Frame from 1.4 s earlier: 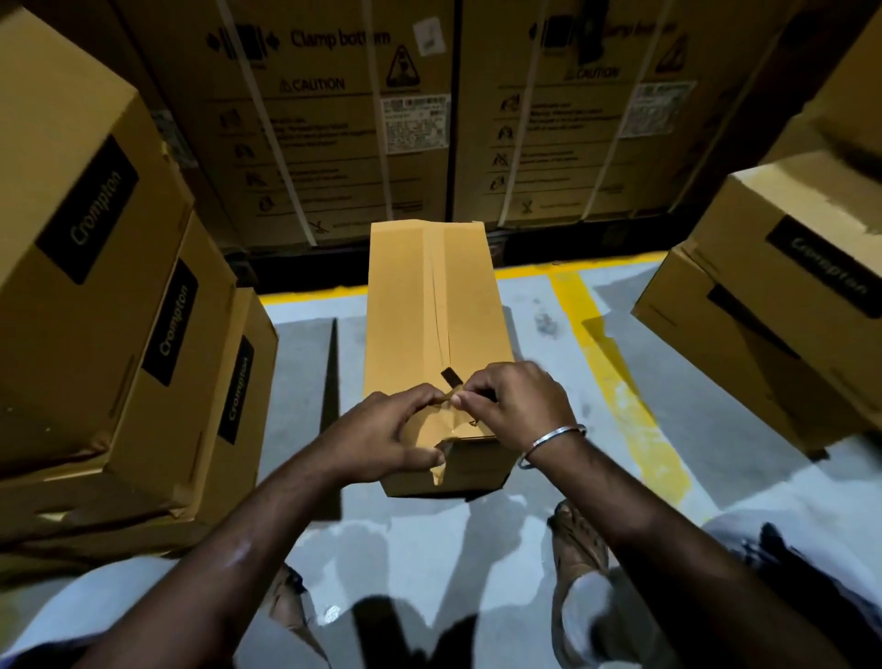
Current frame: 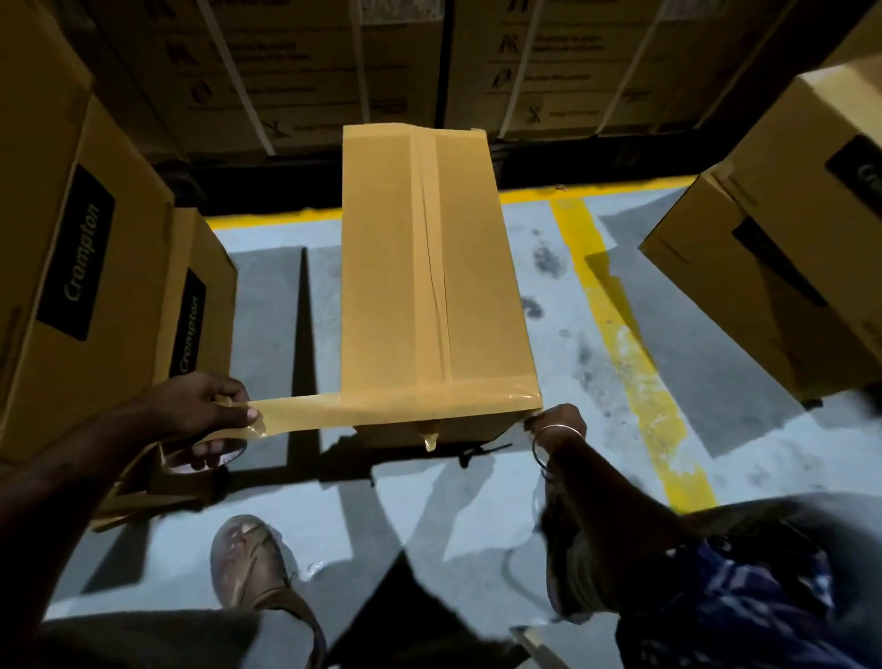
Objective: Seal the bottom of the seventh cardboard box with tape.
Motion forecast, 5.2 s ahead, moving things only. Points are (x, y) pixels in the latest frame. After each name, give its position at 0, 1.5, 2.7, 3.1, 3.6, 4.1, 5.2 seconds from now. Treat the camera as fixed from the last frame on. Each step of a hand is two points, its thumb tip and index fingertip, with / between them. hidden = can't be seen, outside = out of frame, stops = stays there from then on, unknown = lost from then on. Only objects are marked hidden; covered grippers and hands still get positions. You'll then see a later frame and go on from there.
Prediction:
roll of brown packing tape: (207, 441) (207, 392) (232, 375) (239, 372) (239, 375) (238, 374) (248, 377)
cutter blade with tape-wrapped handle: hidden (302, 423) (407, 321) stops
left hand: (251, 414)/(241, 425) (238, 341)/(225, 364) (267, 334)/(255, 342) (274, 331)/(263, 341) (275, 334)/(263, 342) (274, 332)/(262, 340) (287, 335)/(273, 345)
right hand: (523, 425)/(536, 429) (324, 455)/(305, 445) (355, 424)/(347, 416) (358, 409)/(374, 399) (339, 406)/(370, 387) (364, 416)/(355, 412) (435, 418)/(434, 414)

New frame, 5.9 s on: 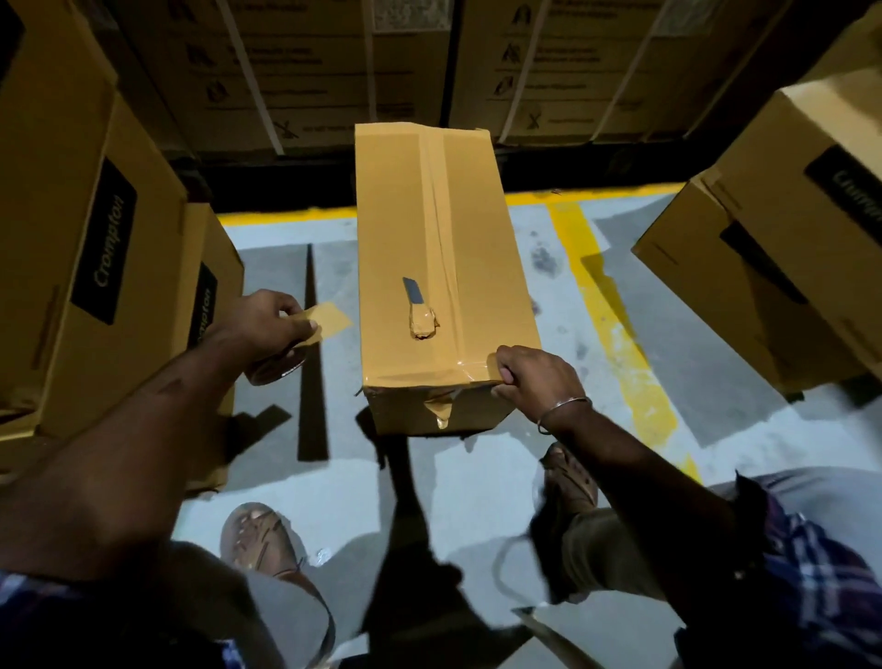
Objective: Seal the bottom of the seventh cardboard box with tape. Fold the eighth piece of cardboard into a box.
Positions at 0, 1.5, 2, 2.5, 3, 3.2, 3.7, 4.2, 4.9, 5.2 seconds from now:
roll of brown packing tape: (277, 356) (279, 359) (283, 352) (286, 331) hidden hidden hidden outside outside hidden
cutter blade with tape-wrapped handle: (419, 310) (419, 310) (419, 310) (412, 305) (40, 413) outside outside outside outside hidden
left hand: (316, 319)/(304, 331) (312, 328)/(300, 338) (322, 335)/(314, 331) (324, 328)/(325, 315) outside unknown
right hand: (498, 393)/(516, 378) (527, 347)/(536, 392) (464, 317)/(478, 327) (414, 327)/(429, 323) (97, 462)/(101, 450) outside outside outside outside outside

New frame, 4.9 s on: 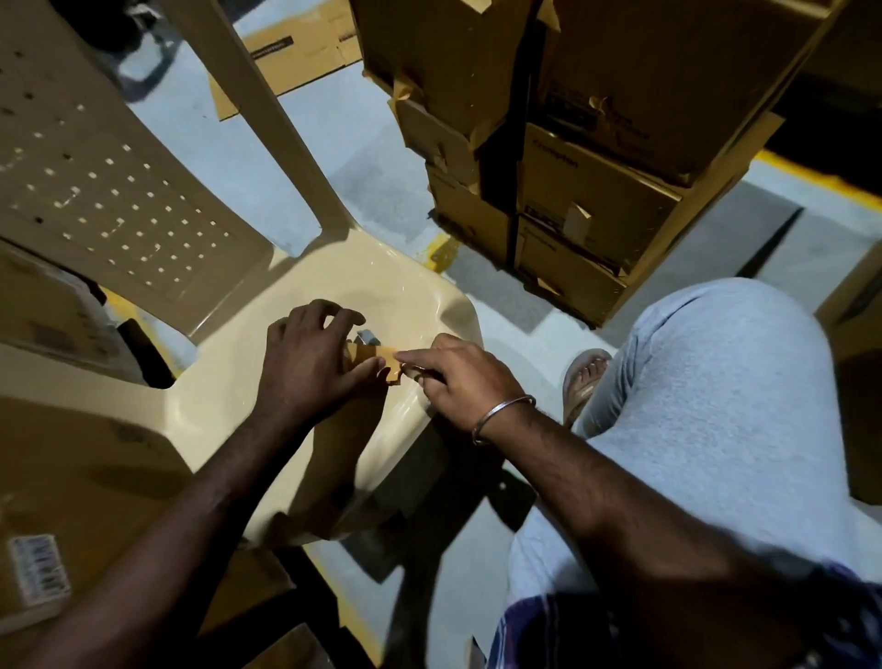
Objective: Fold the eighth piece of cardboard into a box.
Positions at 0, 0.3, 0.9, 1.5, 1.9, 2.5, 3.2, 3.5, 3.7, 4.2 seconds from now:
brown Crompton cardboard box: (859, 366) (859, 366) (859, 366) (859, 366) outside outside outside outside outside (866, 364)
roll of brown packing tape: (345, 366) (326, 371) (298, 377) hidden hidden hidden hidden hidden hidden hidden
left hand: (380, 359)/(357, 325) (359, 355)/(347, 331) (374, 339)/(366, 315) outside outside outside (854, 391)/(833, 414) (845, 368)/(832, 384) outside outside
right hand: (424, 371)/(396, 349) (434, 355)/(420, 349) (443, 336)/(429, 334) outside outside outside outside outside outside outside

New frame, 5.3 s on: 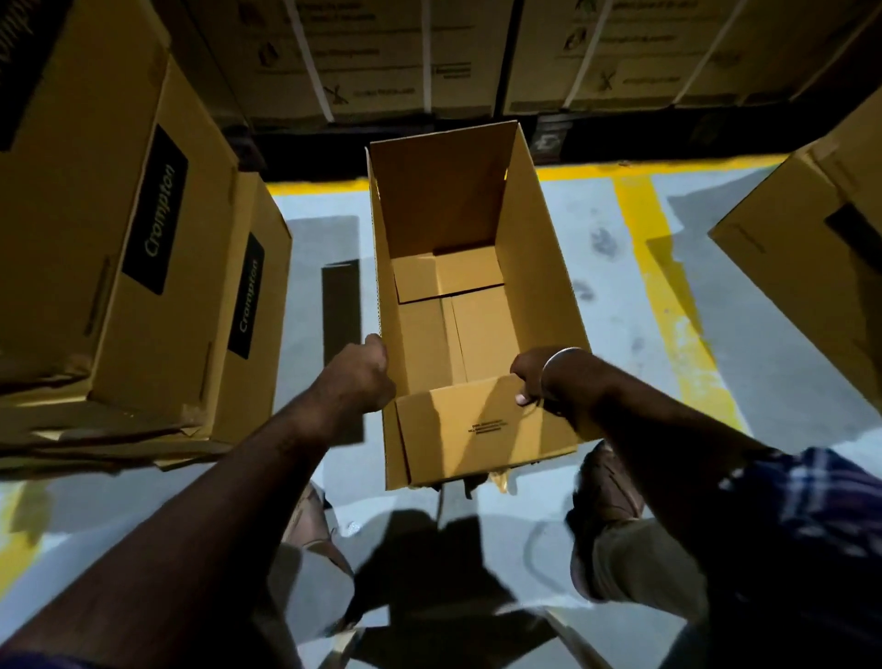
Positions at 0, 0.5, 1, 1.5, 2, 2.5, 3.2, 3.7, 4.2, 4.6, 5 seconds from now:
brown Crompton cardboard box: (469, 303) (463, 297) (471, 302) (468, 316) (471, 310) (471, 326) (466, 327) (464, 328) (476, 333) stops
left hand: (386, 385)/(379, 357) (388, 386)/(374, 336) (394, 383)/(369, 304) (406, 379)/(380, 304) (390, 375)/(377, 304) (400, 387)/(385, 312) (488, 484)/(485, 418) (476, 422)/(485, 404) (405, 339)/(396, 333) (474, 390)/(470, 351) (460, 414)/(411, 421)
right hand: (520, 401)/(524, 392) (503, 398)/(493, 378) (457, 159)/(461, 135) (494, 297)/(475, 250) (537, 201)/(548, 184) (521, 346)/(562, 296) (525, 344)/(554, 296) (500, 386)/(492, 350) (502, 395)/(495, 349) (514, 381)/(522, 330) (524, 391)/(558, 357)

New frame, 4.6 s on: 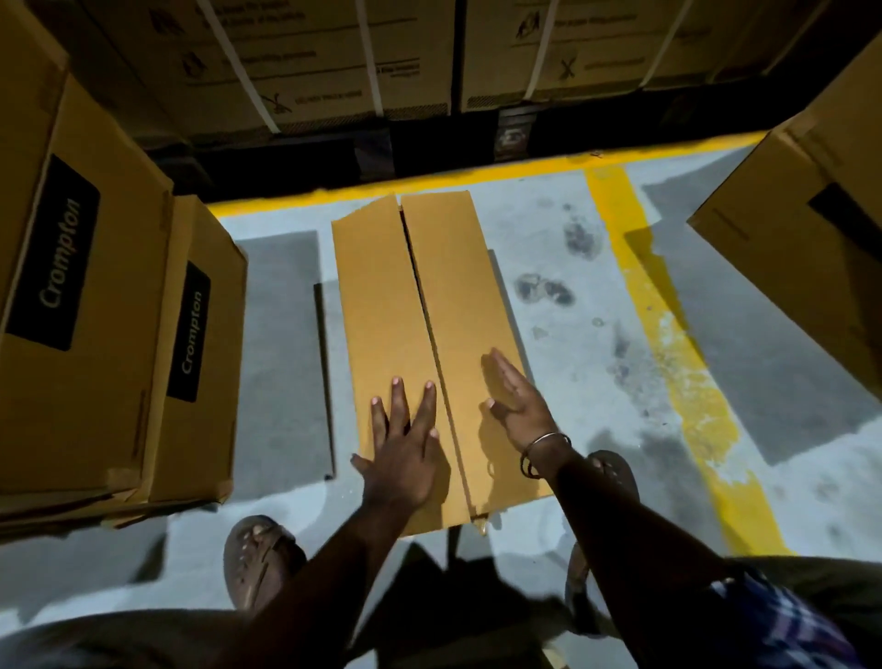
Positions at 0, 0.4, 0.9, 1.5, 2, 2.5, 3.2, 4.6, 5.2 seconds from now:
brown Crompton cardboard box: (430, 359) (431, 358) (431, 354) (305, 283) hidden hidden hidden hidden hidden
left hand: (438, 425)/(430, 381) (423, 453)/(377, 458) (423, 477)/(390, 466) (253, 445)/(199, 428) unknown
right hand: (484, 406)/(489, 351) (495, 418)/(531, 377) (483, 440)/(507, 433) (411, 395)/(468, 366) unknown

